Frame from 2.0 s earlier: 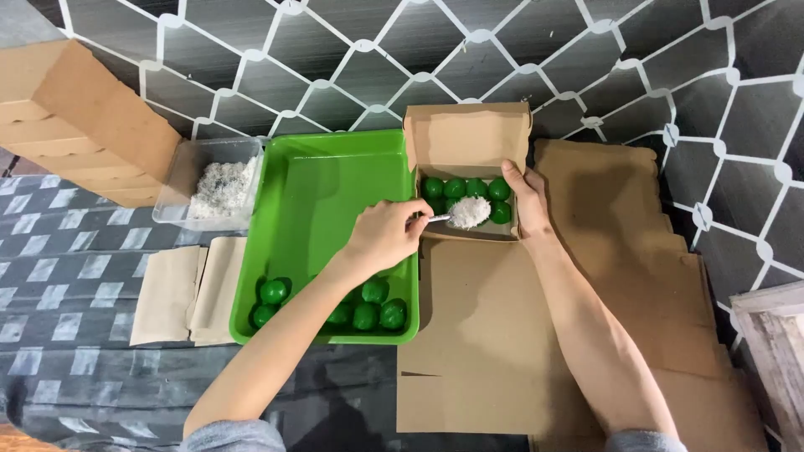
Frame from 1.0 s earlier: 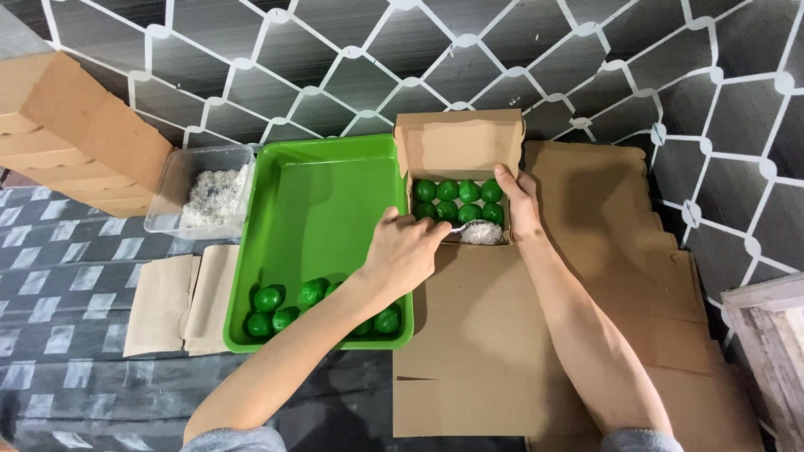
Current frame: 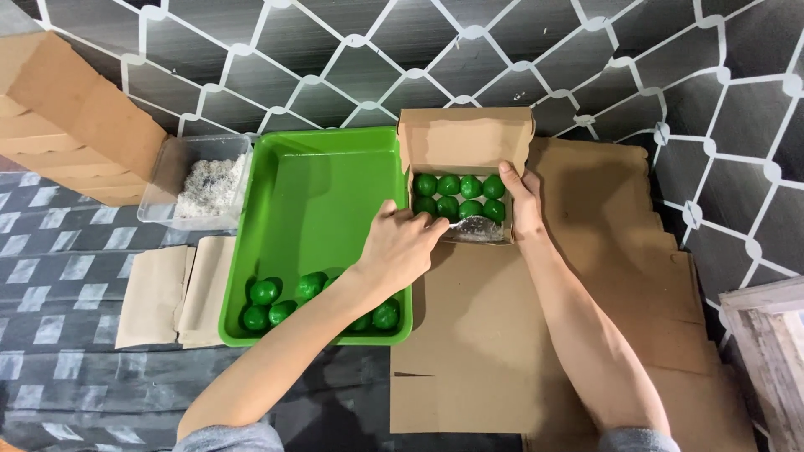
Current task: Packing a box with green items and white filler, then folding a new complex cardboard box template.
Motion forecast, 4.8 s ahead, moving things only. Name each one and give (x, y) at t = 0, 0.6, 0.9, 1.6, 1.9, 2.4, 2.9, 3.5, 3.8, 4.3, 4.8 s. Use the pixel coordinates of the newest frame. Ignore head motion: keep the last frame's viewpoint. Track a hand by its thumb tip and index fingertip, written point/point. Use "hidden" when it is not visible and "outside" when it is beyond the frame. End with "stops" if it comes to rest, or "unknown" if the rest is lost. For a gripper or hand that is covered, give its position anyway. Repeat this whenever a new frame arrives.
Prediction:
metal spoon: (455, 223) (460, 222) (447, 224) (420, 223) (390, 230) (168, 190) (174, 181) (187, 200) (179, 205) stops
left hand: (417, 238)/(438, 228) (428, 226)/(442, 226) (421, 226)/(428, 228) (394, 229)/(399, 233) (360, 246)/(373, 244) (139, 221)/(157, 207) (158, 204)/(161, 211) (178, 212)/(190, 206) (168, 212)/(176, 202) (164, 220)/(166, 221) (158, 222)/(165, 223)
right hand: (489, 151)/(493, 153) (487, 155)/(489, 156) (492, 153)/(495, 151) (492, 160)/(493, 158) (489, 152)/(486, 157) (505, 161)/(505, 143) (499, 153)/(500, 153) (492, 147)/(492, 152) stops

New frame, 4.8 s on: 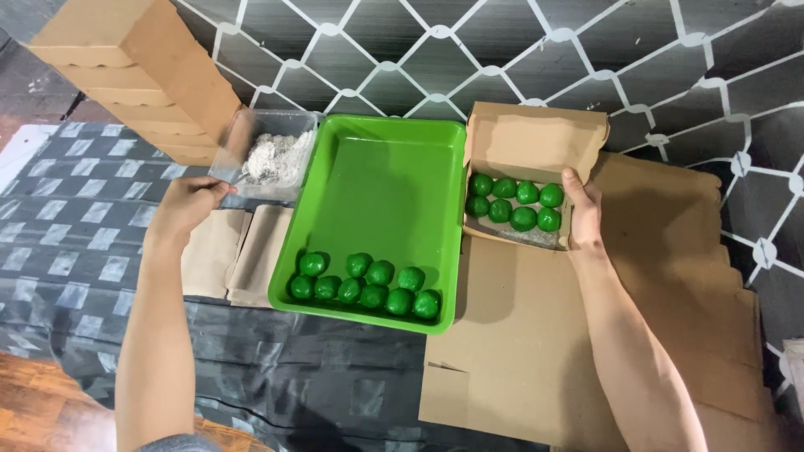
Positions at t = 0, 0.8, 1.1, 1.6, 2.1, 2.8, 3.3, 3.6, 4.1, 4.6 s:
metal spoon: (240, 177) (370, 188) (440, 205) (460, 210) (460, 214) (460, 218) (470, 219) (476, 221) (474, 223) (487, 223)
left hand: (224, 186)/(229, 187) (346, 197)/(355, 202) (415, 206)/(422, 214) (439, 205)/(442, 217) (440, 206)/(445, 211) (428, 210)/(446, 213) (429, 222)/(451, 217) (437, 225)/(455, 220) (439, 229)/(451, 226) (446, 232)/(463, 228)
right hand: (559, 160)/(555, 177) (555, 159)/(549, 169) (555, 157)/(562, 162) (558, 160)/(557, 162) (560, 164)/(554, 166) (565, 163)/(561, 165) (562, 170)/(562, 170) (564, 170)/(562, 173) (559, 166)/(558, 164) (557, 168)/(557, 163)

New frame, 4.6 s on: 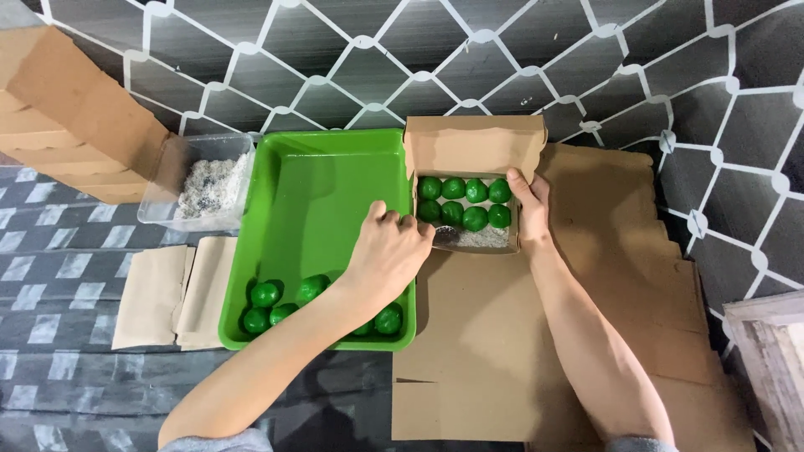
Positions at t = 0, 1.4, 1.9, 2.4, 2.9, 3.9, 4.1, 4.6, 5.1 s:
metal spoon: (438, 229) (438, 227) (436, 228) (436, 223) (441, 224) (403, 232) (332, 217) (181, 199) (183, 212)
left hand: (399, 242)/(415, 237) (401, 232)/(408, 237) (403, 232)/(406, 240) (400, 232)/(411, 235) (404, 231)/(416, 232) (378, 242)/(386, 245) (314, 227)/(316, 225) (166, 220)/(175, 206) (266, 172)/(263, 184)

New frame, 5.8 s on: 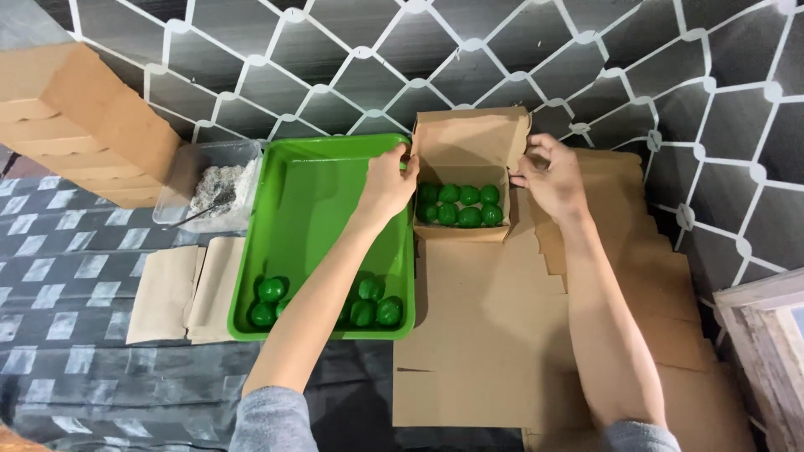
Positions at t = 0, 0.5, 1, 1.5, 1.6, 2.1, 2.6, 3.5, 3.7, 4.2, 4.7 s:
cardboard box of green balls: (465, 188) (469, 195) (473, 204) stops
left hand: (415, 158)/(413, 156) (417, 174)/(420, 156) (407, 194)/(418, 178) (427, 235)/(426, 190) (428, 234)/(429, 192) (427, 233)/(427, 193) (425, 234)/(425, 196) (422, 234)/(423, 196) (423, 232)/(423, 198) (434, 236)/(433, 205) (434, 224)/(434, 215)
right hand: (519, 159)/(517, 143) (527, 167)/(521, 135) (531, 212)/(514, 169) (522, 234)/(514, 190) (519, 235)/(514, 193) (514, 242)/(513, 210) (447, 232)/(435, 209) (437, 230)/(424, 216) (438, 230)/(426, 216) (461, 220)/(451, 207) (518, 210)/(513, 206)

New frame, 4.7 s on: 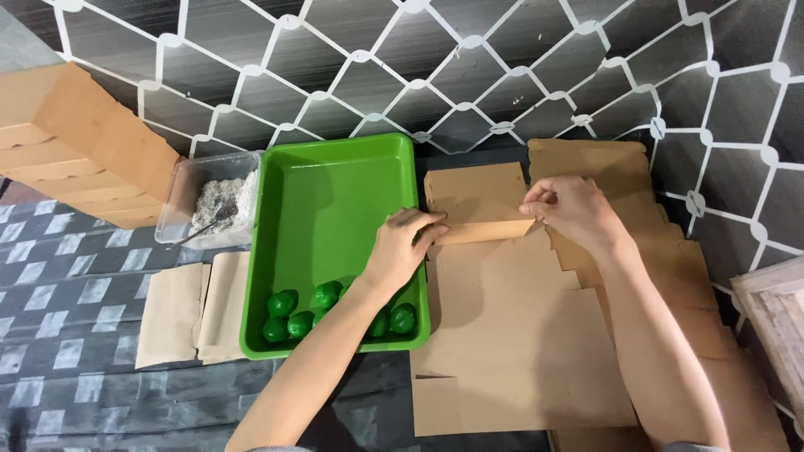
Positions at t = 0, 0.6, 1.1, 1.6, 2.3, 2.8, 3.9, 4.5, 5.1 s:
cardboard box of green balls: (477, 202) (477, 201) (480, 203) (480, 203) (485, 206) (484, 202) (442, 187) outside outside
left hand: (446, 227)/(446, 218) (445, 225)/(432, 235) (383, 192)/(391, 194) (208, 163)/(214, 191) (470, 175)/(425, 160) (469, 173)/(424, 173) (452, 182)/(388, 208) outside outside
right hand: (531, 207)/(525, 204) (520, 215)/(515, 213) (535, 191)/(522, 189) (547, 183)/(539, 183) (525, 176)/(525, 153) (522, 176)/(530, 166) (529, 175)/(524, 139) (534, 173)/(511, 159) (523, 183)/(509, 163)

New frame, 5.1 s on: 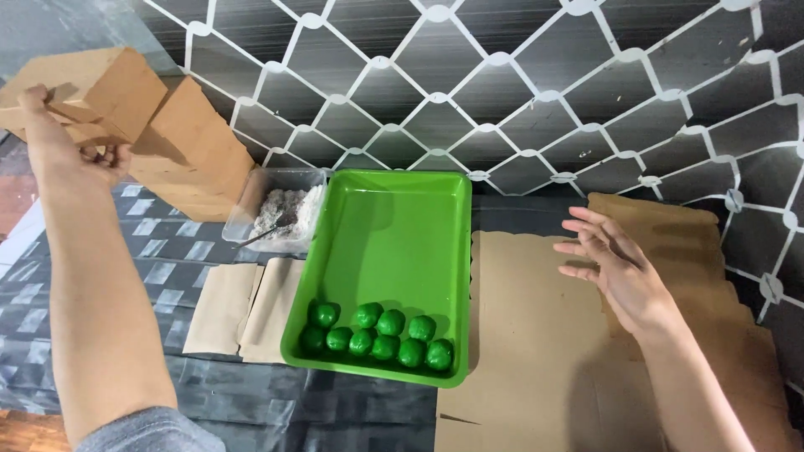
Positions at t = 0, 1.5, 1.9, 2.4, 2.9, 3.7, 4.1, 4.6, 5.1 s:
cardboard box of green balls: (85, 95) (102, 75) (109, 72) (109, 72) (109, 72) hidden hidden hidden hidden
flat cardboard box template: (548, 349) (548, 349) (548, 349) (548, 349) (551, 359) (559, 358) (559, 350) (556, 346) (588, 330)
left hand: (46, 91)/(81, 122) (175, 85)/(51, 88) (330, 221)/(334, 222) (411, 283)/(419, 271) outside outside outside/(557, 446) outside/(554, 448) outside
right hand: (586, 235)/(572, 212) (579, 243)/(562, 226) (567, 266)/(558, 251) (624, 235)/(608, 232) (601, 289)/(603, 281) (599, 287)/(616, 293) (588, 295)/(603, 291) (592, 304)/(596, 286) (620, 261)/(619, 254)

